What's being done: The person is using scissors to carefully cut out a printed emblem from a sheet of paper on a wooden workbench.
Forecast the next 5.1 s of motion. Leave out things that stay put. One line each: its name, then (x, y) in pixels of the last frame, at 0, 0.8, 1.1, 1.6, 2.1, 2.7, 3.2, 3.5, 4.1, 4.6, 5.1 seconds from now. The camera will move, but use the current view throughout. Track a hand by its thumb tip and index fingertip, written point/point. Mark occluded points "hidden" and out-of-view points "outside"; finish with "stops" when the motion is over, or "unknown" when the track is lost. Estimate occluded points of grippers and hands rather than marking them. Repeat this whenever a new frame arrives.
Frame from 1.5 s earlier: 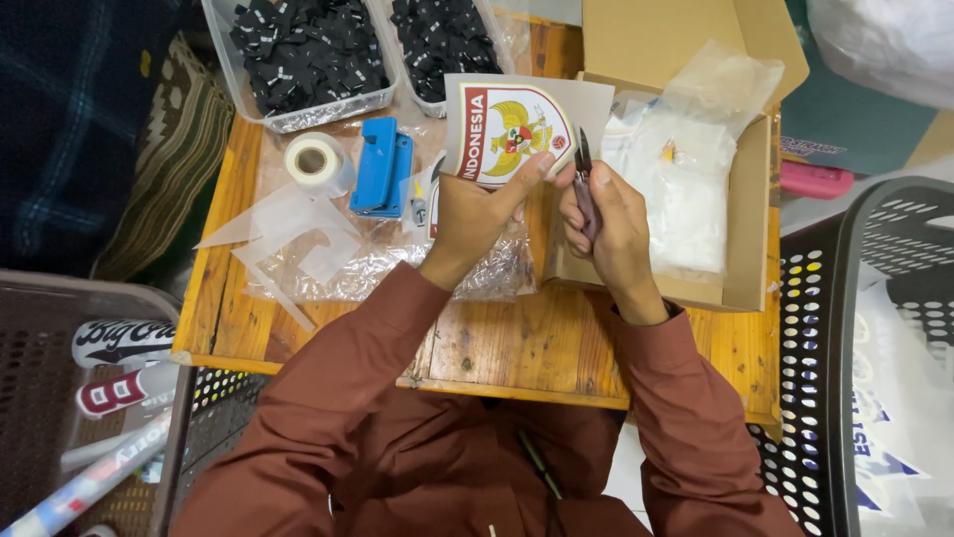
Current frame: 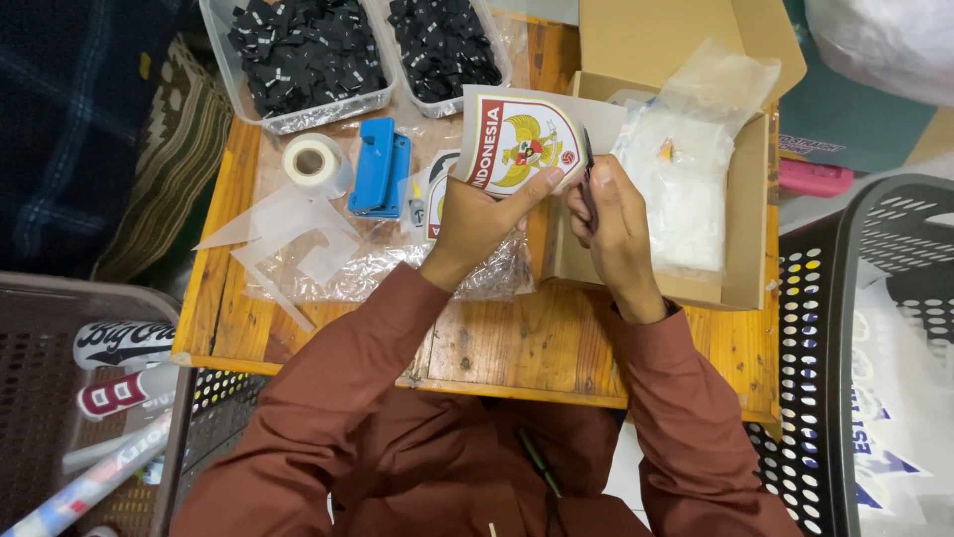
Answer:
Indonesia emblem sheet: (525, 149) (527, 149) (529, 151) (530, 153) (534, 156) (536, 156) (535, 158) (536, 158) (537, 162) stops
left hand: (561, 170)/(546, 172) (559, 175)/(545, 173) (562, 178)/(548, 173) (561, 181)/(550, 175) (567, 184)/(552, 177) stops

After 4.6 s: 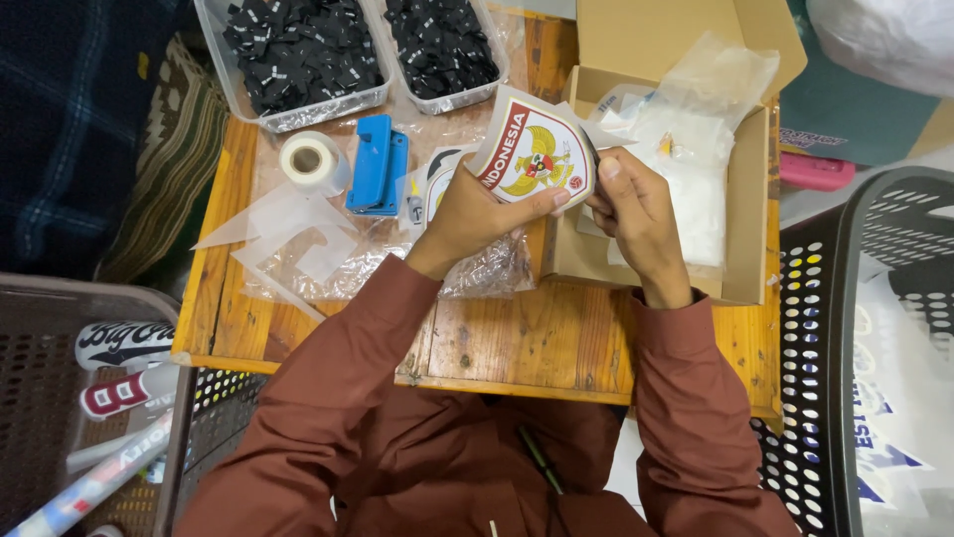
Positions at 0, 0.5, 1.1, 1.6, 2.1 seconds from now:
Indonesia emblem sheet: (537, 160) (537, 161) (537, 164) (515, 142) (517, 150)
small dark scissors: (599, 175) (600, 175) (600, 173) (580, 173) (579, 177)
left hand: (561, 187)/(552, 171) (560, 185)/(550, 167) (560, 183)/(548, 167) (544, 142)/(526, 141) (544, 155)/(533, 148)
right hand: (609, 162)/(577, 177) (611, 162)/(582, 179) (610, 164)/(582, 185) (593, 166)/(563, 188) (586, 168)/(561, 186)

